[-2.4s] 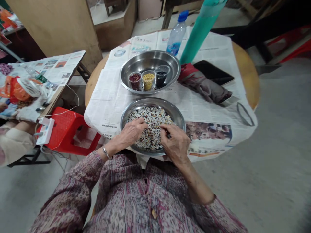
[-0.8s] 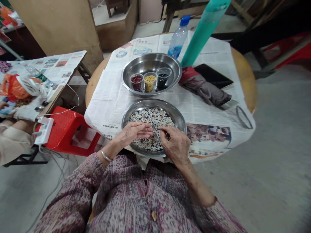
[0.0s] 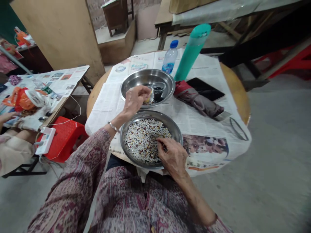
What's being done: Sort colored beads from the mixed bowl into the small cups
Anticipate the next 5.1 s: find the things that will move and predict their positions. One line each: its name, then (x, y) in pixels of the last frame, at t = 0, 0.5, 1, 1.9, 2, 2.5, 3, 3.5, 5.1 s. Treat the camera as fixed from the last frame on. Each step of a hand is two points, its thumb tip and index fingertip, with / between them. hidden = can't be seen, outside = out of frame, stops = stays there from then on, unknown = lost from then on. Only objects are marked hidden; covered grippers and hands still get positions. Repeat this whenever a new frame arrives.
small bead: hidden hidden hidden hidden (152, 146) (151, 144) (141, 106) hidden hidden
left hand: (145, 96)/(150, 94) (141, 118)/(144, 118) (144, 149)/(148, 146) (150, 147)/(150, 149) (150, 148)/(150, 149) (148, 146)/(149, 148) (139, 110)/(141, 110) (137, 115)/(139, 115) (136, 141)/(142, 141)
right hand: (160, 142)/(156, 140) (160, 142)/(156, 140) (160, 142)/(156, 141) (160, 142)/(157, 141) (160, 142)/(157, 141) (160, 142)/(157, 141) (160, 142)/(156, 141) (159, 142)/(156, 141) (156, 143)/(149, 141)

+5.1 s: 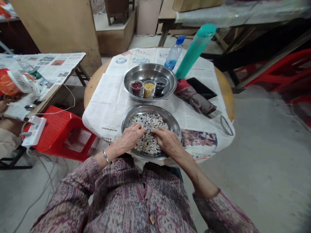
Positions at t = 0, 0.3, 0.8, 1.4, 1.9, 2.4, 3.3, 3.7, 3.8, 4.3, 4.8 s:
red bead: hidden hidden (143, 133) (136, 86) (139, 85) hidden hidden hidden hidden hidden hidden
yellow bead: hidden (149, 129) (152, 98) (147, 86) (148, 85) hidden hidden hidden hidden hidden hidden
black bead: hidden hidden hidden hidden hidden hidden hidden hidden hidden (147, 137) (162, 95)
left hand: (137, 134)/(143, 134) (141, 131)/(145, 132) (143, 135)/(142, 137) (136, 86)/(137, 88) (135, 84)/(137, 86) (142, 138)/(143, 140) (141, 145)/(142, 145) (144, 129)/(146, 126) (149, 130)/(149, 123) (135, 135)/(140, 137) (141, 137)/(143, 138)
right hand: (156, 136)/(149, 134) (153, 131)/(149, 130) (153, 98)/(150, 100) (148, 86)/(146, 88) (150, 84)/(147, 86) (151, 134)/(148, 136) (151, 147)/(148, 147) (156, 126)/(153, 124) (155, 126)/(153, 124) (151, 138)/(147, 138) (162, 95)/(160, 96)

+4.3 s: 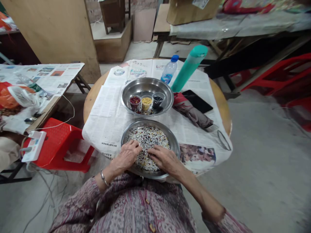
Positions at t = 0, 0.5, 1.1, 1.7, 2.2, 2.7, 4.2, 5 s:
black bead: (148, 153) (161, 112) (157, 98) hidden hidden hidden hidden hidden
red bead: hidden hidden hidden hidden hidden hidden (151, 145) (133, 101)
left hand: (136, 151)/(140, 152) (141, 153)/(143, 154) (143, 154)/(144, 156) (138, 150)/(144, 148) (133, 150)/(139, 144) (135, 149)/(141, 146) (136, 154)/(143, 152) (141, 150)/(145, 149)
right hand: (152, 154)/(147, 153) (161, 113)/(158, 112) (160, 97)/(158, 97) (145, 158)/(144, 161) (135, 144)/(131, 141) (153, 136)/(150, 132) (153, 147)/(149, 146) (135, 102)/(133, 101)

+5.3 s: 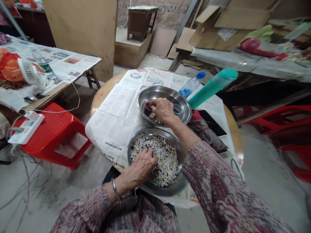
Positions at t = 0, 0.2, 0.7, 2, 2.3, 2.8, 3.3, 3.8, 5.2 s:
left hand: (152, 162)/(155, 163) (162, 171)/(162, 173) (146, 155)/(149, 156) (164, 184)/(166, 178) (159, 161)/(160, 162) (148, 171)/(153, 164) (164, 148)/(166, 148) (161, 172)/(166, 169) (143, 152)/(149, 152)
right hand: (152, 106)/(149, 106) (153, 105)/(150, 105) (164, 136)/(161, 135) (175, 167)/(166, 162) (176, 166)/(168, 157) (174, 164)/(167, 158) (183, 167)/(175, 158) (184, 167)/(178, 159) (159, 178)/(149, 178)

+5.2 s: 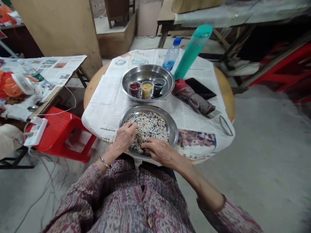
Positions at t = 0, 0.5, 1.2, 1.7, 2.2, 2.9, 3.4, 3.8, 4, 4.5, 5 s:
yellow bead: hidden hidden (147, 119) (145, 86) (145, 85) hidden hidden hidden hidden hidden hidden
left hand: (133, 129)/(138, 129) (135, 132)/(138, 128) (134, 133)/(139, 132) (135, 134)/(138, 134) (135, 134)/(138, 133) (132, 131)/(137, 127) (133, 131)/(137, 131) (141, 139)/(144, 137) (143, 129)/(150, 129) (144, 129)/(149, 126) (133, 139)/(135, 140)
right hand: (149, 147)/(141, 149) (143, 122)/(142, 119) (149, 119)/(146, 119) (145, 87)/(144, 87) (147, 86)/(144, 87) (151, 124)/(147, 124) (144, 142)/(138, 142) (153, 130)/(148, 130) (159, 127)/(152, 124) (153, 130)/(149, 127) (151, 143)/(147, 143)

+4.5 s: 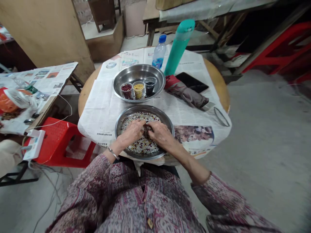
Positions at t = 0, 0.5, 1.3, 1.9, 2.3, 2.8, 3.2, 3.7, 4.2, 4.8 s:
left hand: (141, 130)/(145, 127) (130, 142)/(132, 143) (152, 139)/(155, 136) (147, 141)/(151, 139) (150, 128)/(148, 116) (151, 149)/(153, 142) (153, 129)/(156, 125) (136, 139)/(135, 127) (150, 143)/(154, 138) (129, 134)/(134, 134)
right hand: (150, 130)/(146, 127) (148, 143)/(145, 144) (163, 135)/(155, 128) (161, 135)/(154, 129) (162, 135)/(154, 128) (163, 135)/(156, 127) (162, 134)/(157, 126) (161, 134)/(156, 127) (162, 135)/(156, 127) (144, 144)/(141, 140)

